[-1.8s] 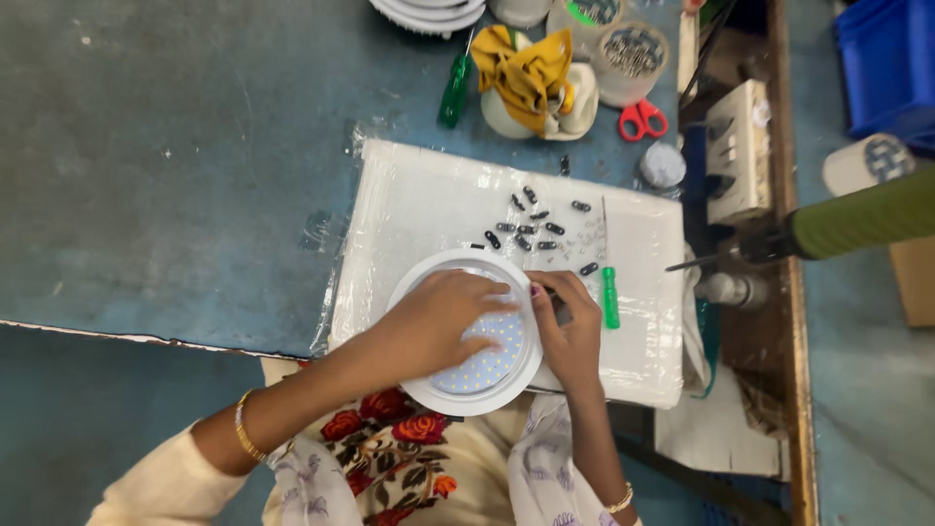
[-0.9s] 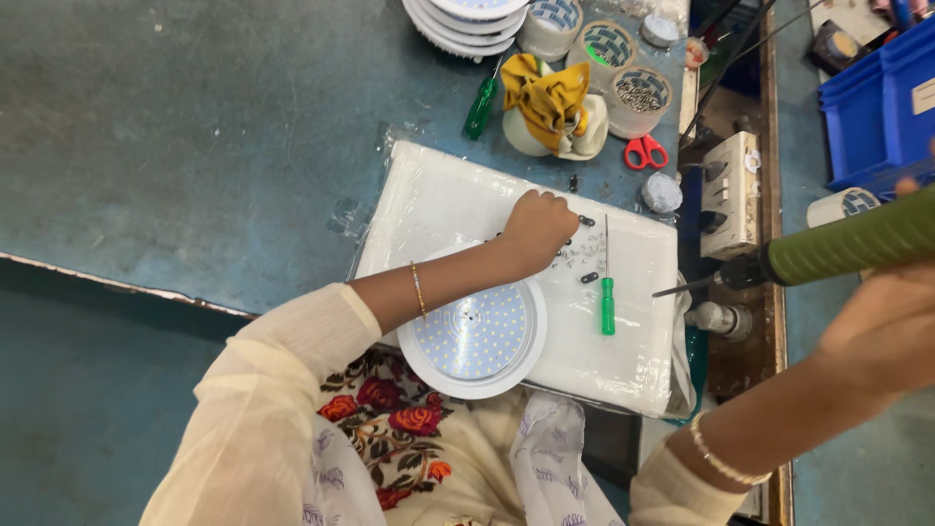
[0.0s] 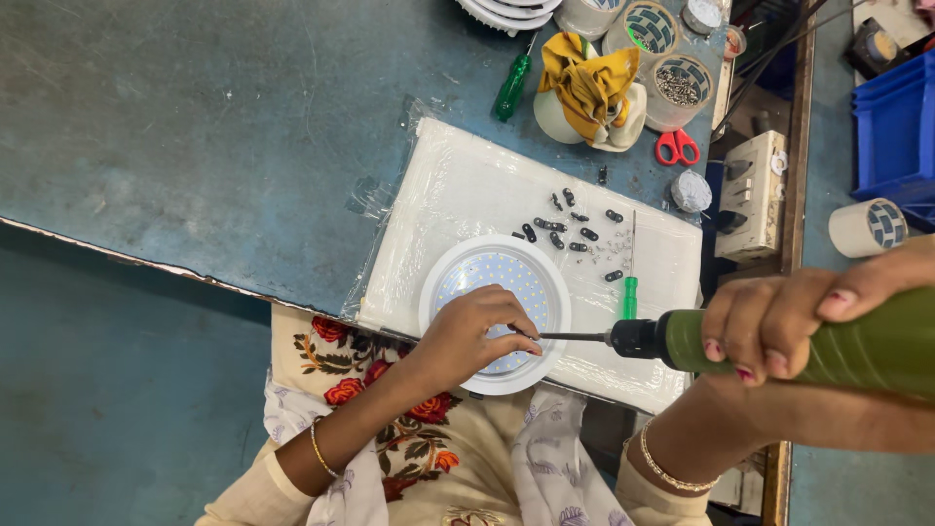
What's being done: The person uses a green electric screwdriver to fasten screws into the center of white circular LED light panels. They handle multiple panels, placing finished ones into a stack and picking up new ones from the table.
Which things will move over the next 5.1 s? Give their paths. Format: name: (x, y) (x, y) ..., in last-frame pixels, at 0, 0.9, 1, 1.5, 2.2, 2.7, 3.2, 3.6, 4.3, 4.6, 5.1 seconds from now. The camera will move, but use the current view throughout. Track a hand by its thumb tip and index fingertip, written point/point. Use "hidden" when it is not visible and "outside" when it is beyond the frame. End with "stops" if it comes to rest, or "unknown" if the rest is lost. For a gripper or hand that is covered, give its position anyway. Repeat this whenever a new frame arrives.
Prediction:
green electric screwdriver: (796, 342) (800, 342) (796, 341) (769, 343) (735, 379) (726, 376) (717, 379) (741, 377) (836, 371) (838, 373) (839, 350)
small silver screw: (536, 336) (534, 334) (532, 335) (534, 334) (517, 353) (517, 351) (516, 352) stops
left hand: (535, 352)/(528, 339) (535, 352)/(526, 338) (537, 353)/(523, 338) (532, 353)/(521, 339) (492, 363)/(519, 284) (491, 360)/(520, 284) unknown
right hand: outside/(838, 313) outside/(854, 328) outside/(844, 326) outside/(798, 316) (911, 500)/(728, 369) (894, 497)/(719, 364) (888, 504)/(710, 369) (905, 488)/(731, 366) outside/(852, 367) outside/(856, 367) outside/(893, 341)

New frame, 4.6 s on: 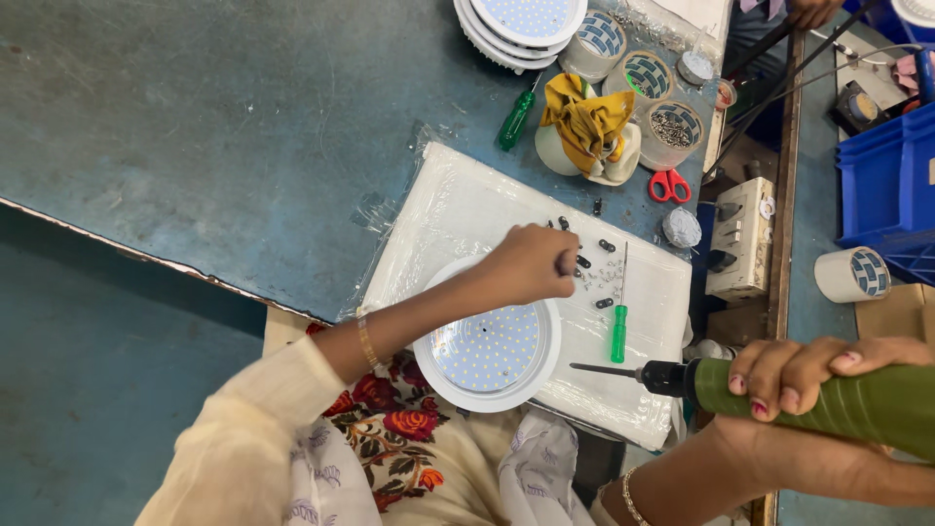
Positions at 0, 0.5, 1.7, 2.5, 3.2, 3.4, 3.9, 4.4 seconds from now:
green electric screwdriver: (804, 397) (801, 370) (756, 328) (728, 315) (723, 294) (723, 273) (775, 279) (835, 339)
small silver screw: hidden (541, 336) (525, 314) (516, 302) (512, 300) (509, 300) hidden hidden
left hand: (565, 287)/(560, 277) (534, 344)/(527, 338) (522, 327)/(522, 303) (499, 339)/(504, 288) (497, 336)/(504, 286) (495, 334)/(503, 286) (525, 310)/(530, 286) (583, 277)/(582, 280)
right hand: outside/(820, 393) outside/(849, 363) (890, 429)/(745, 319) (824, 407)/(698, 300) (778, 363)/(678, 266) (770, 346)/(663, 260) (916, 366)/(762, 263) outside/(828, 328)

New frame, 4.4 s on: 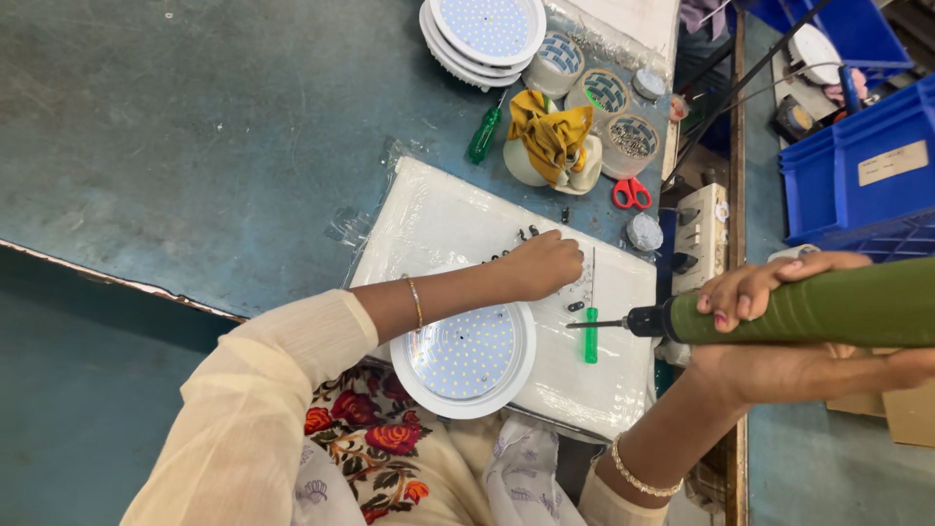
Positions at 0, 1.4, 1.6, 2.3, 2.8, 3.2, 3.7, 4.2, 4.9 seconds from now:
green electric screwdriver: (789, 310) (721, 308) (712, 299) (649, 232) (641, 228) (628, 216) (680, 226) (778, 249) (769, 269)
small silver screw: hidden (501, 325) (497, 317) (453, 293) (452, 290) (451, 290) (456, 295) hidden hidden
left hand: (560, 277)/(559, 280) (491, 331)/(487, 295) (486, 323)/(484, 286) (437, 283)/(412, 302) (443, 276)/(418, 303) (441, 275)/(416, 302) (445, 279)/(420, 302) (439, 271)/(416, 287) (526, 321)/(528, 283)
right hand: outside/(782, 301) (894, 397)/(730, 301) (883, 385)/(718, 289) (727, 306)/(582, 235) (687, 297)/(580, 218) (656, 286)/(547, 212) (777, 295)/(630, 227) (839, 310)/(728, 244) (889, 343)/(744, 260)

